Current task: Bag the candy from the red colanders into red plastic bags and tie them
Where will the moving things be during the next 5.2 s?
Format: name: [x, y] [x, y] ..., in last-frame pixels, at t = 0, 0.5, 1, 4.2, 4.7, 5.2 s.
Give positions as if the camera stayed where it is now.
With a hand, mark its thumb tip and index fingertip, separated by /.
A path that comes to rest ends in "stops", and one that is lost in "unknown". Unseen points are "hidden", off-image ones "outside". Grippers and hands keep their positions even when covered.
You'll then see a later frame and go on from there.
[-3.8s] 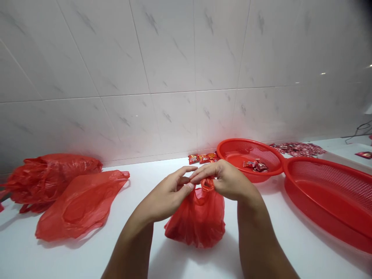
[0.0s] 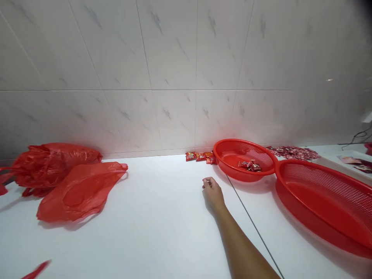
red plastic bag with handles: [80, 192] [80, 192] [107, 180] [184, 211] stops

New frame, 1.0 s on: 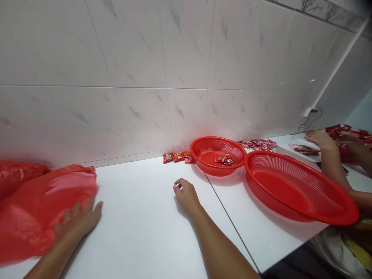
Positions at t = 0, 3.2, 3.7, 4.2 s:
red plastic bag with handles: [46, 209] [148, 229] stops
left hand: [104, 202]/[96, 196] [142, 243]/[148, 222] [140, 247]/[141, 236] [134, 252]/[148, 224]

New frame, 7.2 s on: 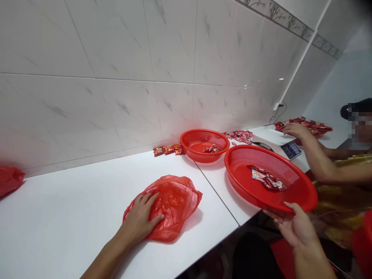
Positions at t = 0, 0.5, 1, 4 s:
red plastic bag with handles: [167, 207] [170, 214] [159, 231] [152, 198]
large red colander: [269, 179] [252, 154] [125, 171] [175, 131]
bunch of wrapped candies: [267, 178] [254, 157] [155, 175] [154, 194]
left hand: [161, 212]/[159, 194] [163, 224]/[164, 199] [149, 230]/[154, 200] [140, 194]/[134, 184]
right hand: [280, 205]/[277, 203] [267, 194]/[259, 189] [167, 187]/[160, 188] [190, 162]/[186, 165]

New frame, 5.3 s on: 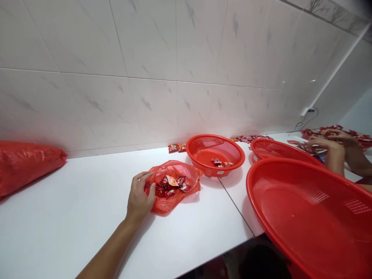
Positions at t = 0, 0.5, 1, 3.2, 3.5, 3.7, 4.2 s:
red plastic bag with handles: [171, 187] [170, 187] [171, 190] [165, 196] [164, 196] [164, 195] [161, 183]
left hand: [153, 183]/[153, 174] [154, 185]/[154, 176] [152, 187]/[153, 179] [170, 269]/[173, 266] [168, 267]/[171, 262] [150, 231]/[148, 221] [122, 185]/[123, 193]

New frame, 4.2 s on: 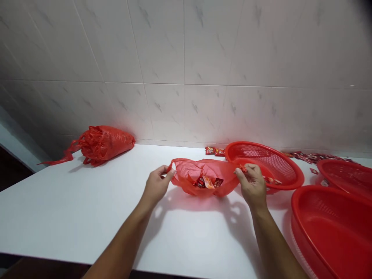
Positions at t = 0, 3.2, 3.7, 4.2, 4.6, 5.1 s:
red plastic bag with handles: [205, 177] [217, 216] [215, 216] [216, 215] [204, 201] [196, 238]
left hand: [175, 170]/[174, 176] [179, 213]/[180, 219] [179, 215]/[180, 221] [176, 208]/[179, 213] [162, 157]/[168, 158] [197, 193]/[201, 201]

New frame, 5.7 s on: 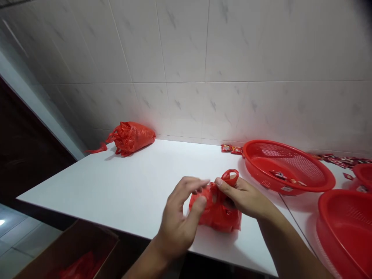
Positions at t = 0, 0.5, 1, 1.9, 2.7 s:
red plastic bag with handles: [217, 209] [228, 209] [227, 210] [212, 191] [215, 186]
left hand: [202, 205]/[208, 190] [219, 197]/[218, 192] [225, 194]/[226, 184] [191, 177]/[193, 180] [194, 175]/[193, 180]
right hand: [213, 179]/[217, 204] [229, 164]/[218, 183] [234, 190]/[225, 187] [243, 179]/[245, 189] [239, 167]/[242, 180]

